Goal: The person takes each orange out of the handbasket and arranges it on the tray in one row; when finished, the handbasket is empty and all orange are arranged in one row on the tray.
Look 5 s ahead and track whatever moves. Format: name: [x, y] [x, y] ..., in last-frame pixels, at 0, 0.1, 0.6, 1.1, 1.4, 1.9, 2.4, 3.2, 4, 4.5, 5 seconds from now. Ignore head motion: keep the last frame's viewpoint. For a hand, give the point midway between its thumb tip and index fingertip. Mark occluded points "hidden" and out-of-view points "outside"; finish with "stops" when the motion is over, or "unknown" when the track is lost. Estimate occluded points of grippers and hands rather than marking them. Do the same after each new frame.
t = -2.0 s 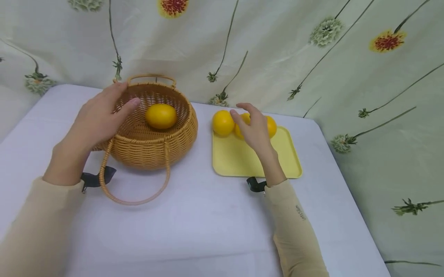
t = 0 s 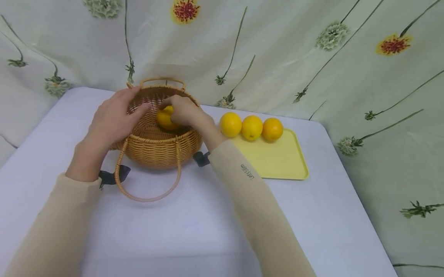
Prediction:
orange: [167, 119] [166, 118] [163, 122] [159, 125] [161, 125] [160, 113] [187, 108] [237, 114] [294, 119] [293, 128] [292, 130]
right hand: [159, 112] [158, 114] [155, 117] [149, 119] [152, 123] [153, 114] [178, 107] [229, 114] [286, 116] [285, 127] [281, 128]

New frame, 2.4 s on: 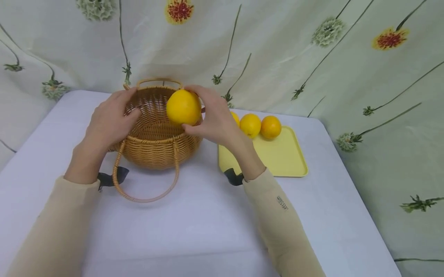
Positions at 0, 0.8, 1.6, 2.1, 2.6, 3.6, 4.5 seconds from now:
orange: [184, 108] [234, 113] [292, 116] [291, 126] [290, 128] stops
right hand: [175, 107] [226, 113] [283, 114] [283, 125] [280, 126] [281, 124] [284, 113]

